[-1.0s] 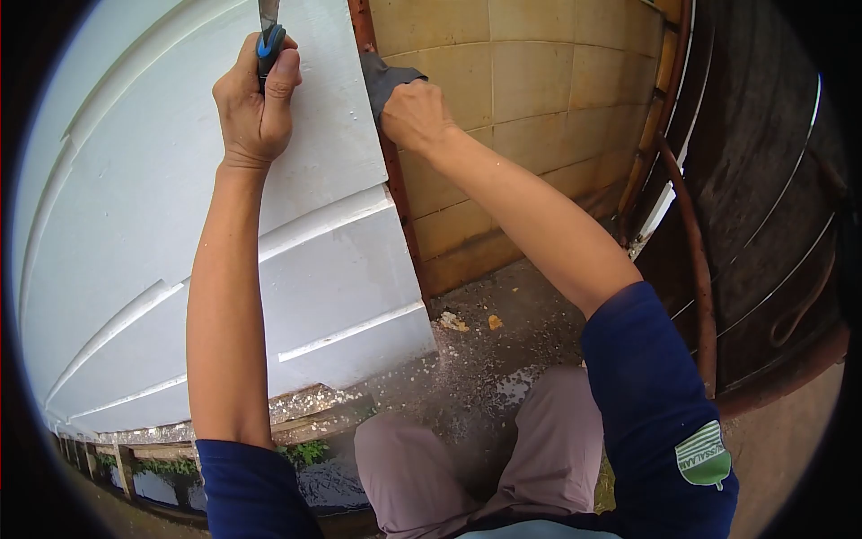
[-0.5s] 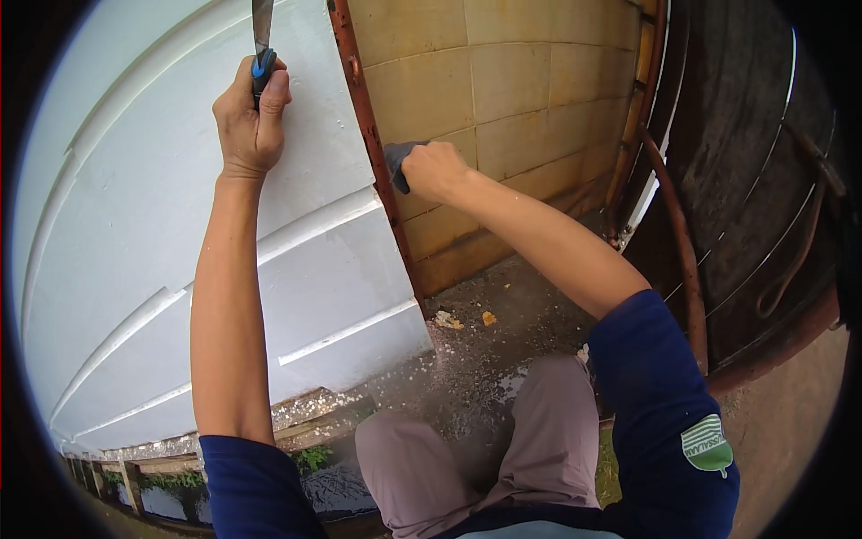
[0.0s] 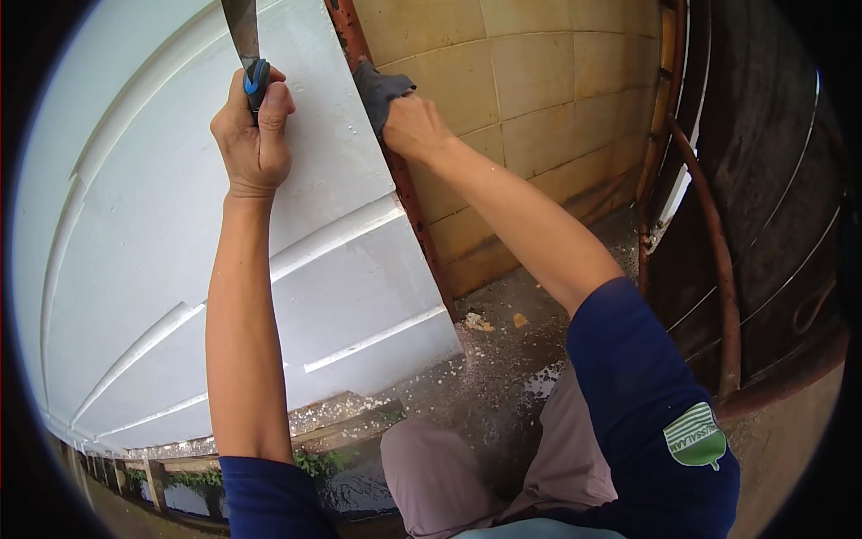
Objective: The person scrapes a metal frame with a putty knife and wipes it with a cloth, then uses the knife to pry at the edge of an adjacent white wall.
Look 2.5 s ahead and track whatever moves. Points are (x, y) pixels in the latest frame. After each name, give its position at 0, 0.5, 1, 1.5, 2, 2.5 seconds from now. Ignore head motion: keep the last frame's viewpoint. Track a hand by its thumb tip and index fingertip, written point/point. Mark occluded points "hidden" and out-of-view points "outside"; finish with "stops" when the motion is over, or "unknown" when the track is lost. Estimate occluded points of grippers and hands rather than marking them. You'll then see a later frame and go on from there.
putty knife with blue and black handle: (252, 62) (246, 63) (224, 79) (217, 72) (243, 85) (262, 112)
dark gray cloth: (380, 92) outside (375, 59) (393, 114) (398, 100) (446, 269)
left hand: (275, 80)/(281, 79) (280, 86)/(284, 87) (284, 87)/(284, 101) (276, 92)/(282, 95) (277, 92)/(285, 92) (253, 88)/(274, 91)
right hand: (390, 121)/(390, 120) (353, 31)/(346, 24) outside (381, 133)/(374, 120) (379, 105)/(381, 99) (438, 267)/(437, 266)

